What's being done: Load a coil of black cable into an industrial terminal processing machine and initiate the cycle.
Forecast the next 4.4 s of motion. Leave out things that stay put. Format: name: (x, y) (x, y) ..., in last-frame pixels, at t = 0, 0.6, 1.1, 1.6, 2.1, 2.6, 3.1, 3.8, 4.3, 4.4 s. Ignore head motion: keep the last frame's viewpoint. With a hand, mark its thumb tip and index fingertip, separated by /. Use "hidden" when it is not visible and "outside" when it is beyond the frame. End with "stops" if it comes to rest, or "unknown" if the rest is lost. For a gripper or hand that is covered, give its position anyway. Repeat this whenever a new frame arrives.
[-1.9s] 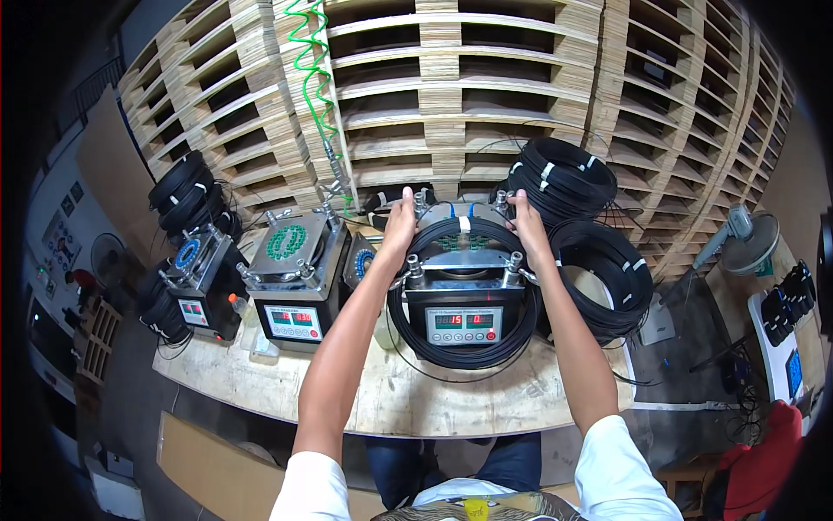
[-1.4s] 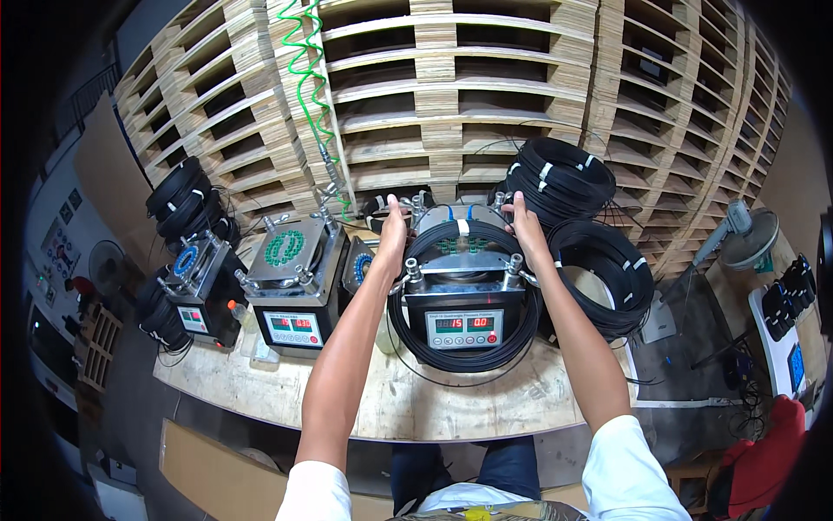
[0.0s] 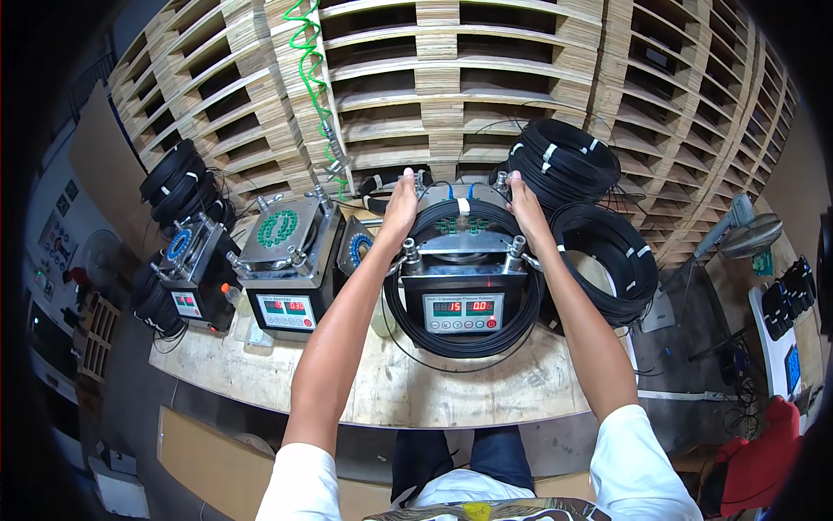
left hand: (410, 168)/(409, 178) (409, 168)/(411, 179) (410, 182)/(409, 185) (413, 189)/(408, 185) (410, 182)/(411, 188) stops

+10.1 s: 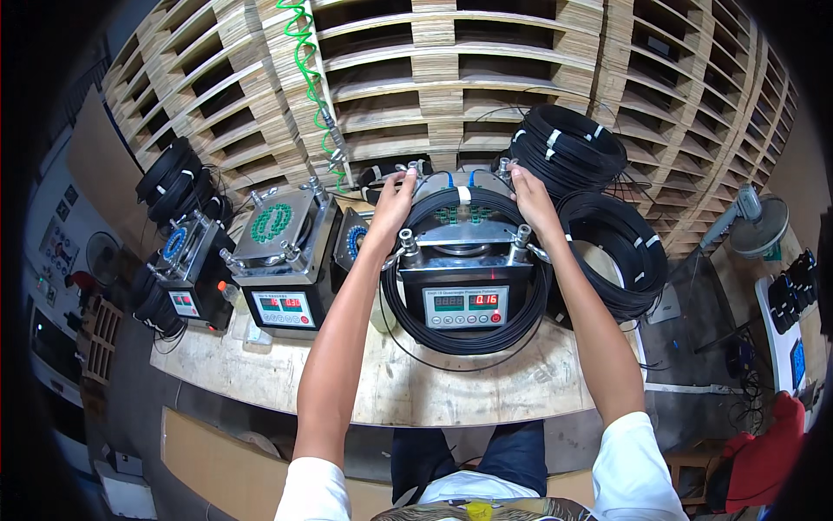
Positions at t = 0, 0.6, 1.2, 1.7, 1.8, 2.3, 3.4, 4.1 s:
left hand: (417, 168)/(409, 174) (417, 163)/(411, 175) (418, 166)/(409, 175) (418, 166)/(406, 174) (414, 165)/(407, 173) (406, 161)/(415, 179) (406, 159)/(414, 176) (398, 159)/(404, 174)

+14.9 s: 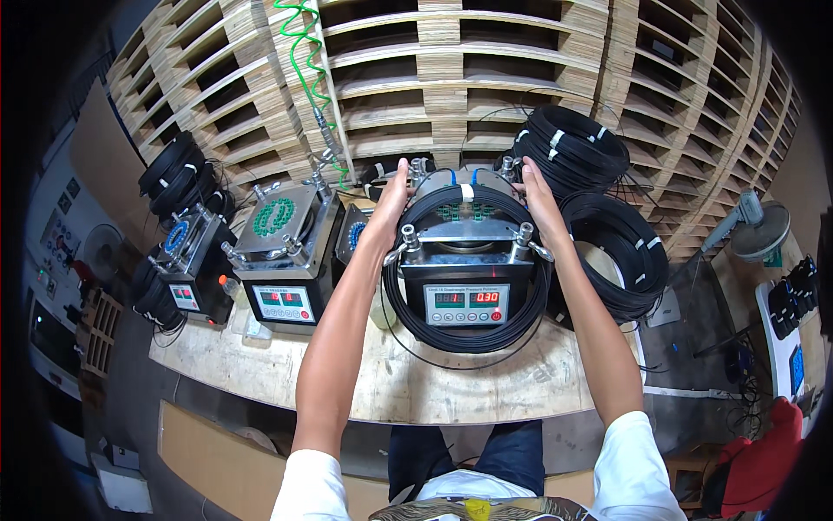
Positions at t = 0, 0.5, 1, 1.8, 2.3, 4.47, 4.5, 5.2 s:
left hand: (404, 159)/(407, 176) (404, 161)/(414, 182) (404, 161)/(410, 179) (409, 166)/(421, 182) (408, 170)/(403, 177) (400, 251)/(384, 251) (397, 250)/(382, 252) (419, 261)/(409, 262)
right hand: (530, 164)/(527, 160) (528, 164)/(521, 160) (528, 164)/(523, 160) (516, 154)/(516, 167) (518, 156)/(519, 157) (522, 168)/(523, 160) stops

